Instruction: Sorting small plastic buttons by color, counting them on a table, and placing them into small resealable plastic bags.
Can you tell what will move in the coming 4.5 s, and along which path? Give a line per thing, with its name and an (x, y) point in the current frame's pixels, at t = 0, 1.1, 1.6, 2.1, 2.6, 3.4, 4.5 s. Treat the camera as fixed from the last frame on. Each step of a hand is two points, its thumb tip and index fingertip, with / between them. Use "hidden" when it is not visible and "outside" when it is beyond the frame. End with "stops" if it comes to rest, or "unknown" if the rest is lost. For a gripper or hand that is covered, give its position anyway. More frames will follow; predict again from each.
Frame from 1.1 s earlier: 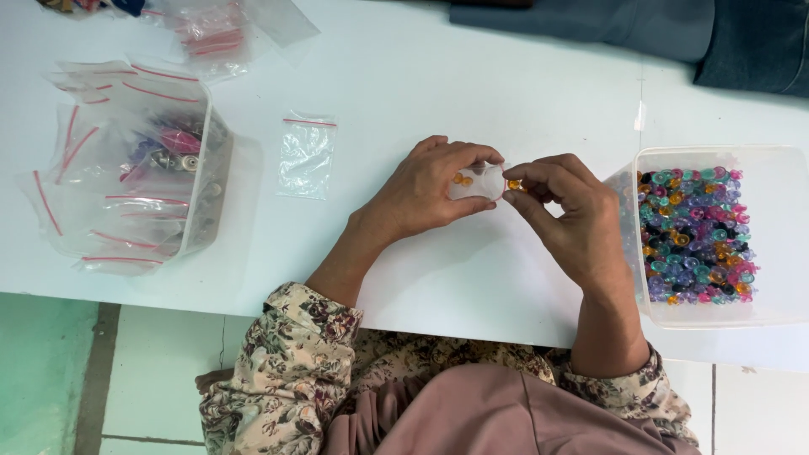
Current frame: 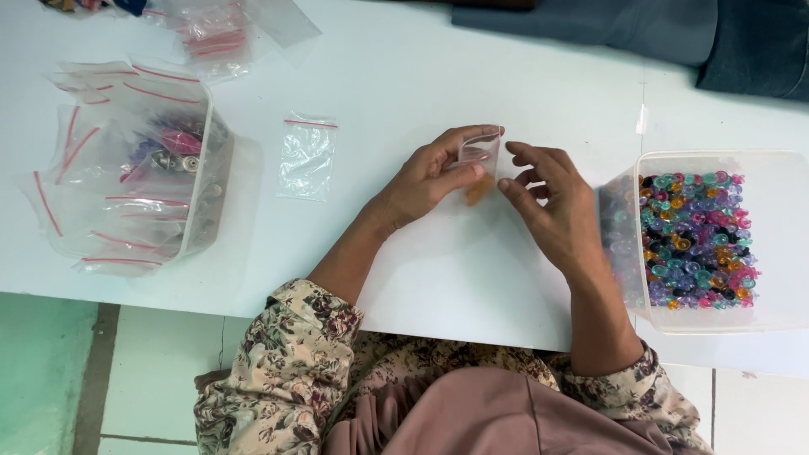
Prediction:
small clear zip bag with orange buttons: (478, 164) (531, 165) (530, 153) (519, 154) (510, 154) (505, 163) (476, 178)
pinch of orange plastic buttons: (478, 191) (499, 182) (501, 176) (509, 187) (501, 193) (462, 168) hidden
left hand: (485, 173)/(498, 144) (503, 197)/(506, 171) (502, 192)/(497, 176) (502, 184)/(497, 182) (498, 180)/(486, 185) (494, 176)/(486, 170) (480, 175)/(482, 165)
right hand: (501, 180)/(513, 147) (510, 180)/(516, 184) (523, 166)/(520, 180) (525, 167)/(521, 185) (521, 164)/(521, 170) (501, 184)/(514, 175) (494, 177)/(498, 174)

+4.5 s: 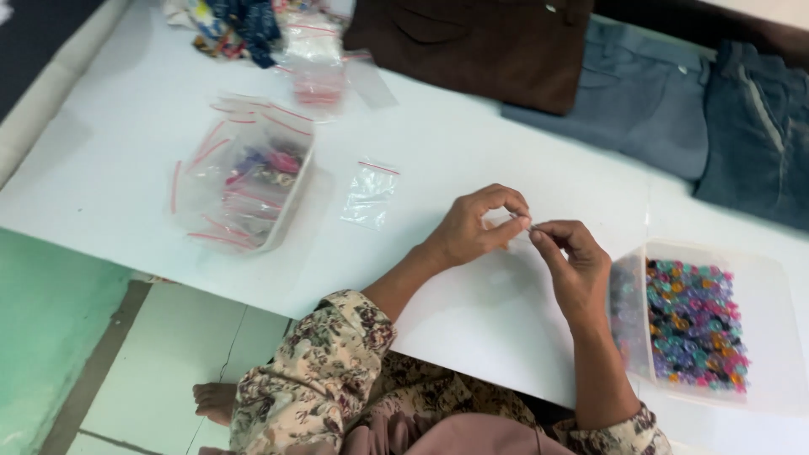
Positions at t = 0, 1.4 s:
small clear zip bag with orange buttons: (521, 230) (229, 141)
left hand: (527, 226)/(530, 219) (283, 230)/(245, 193)
right hand: (534, 233)/(537, 231) (252, 114)/(248, 99)

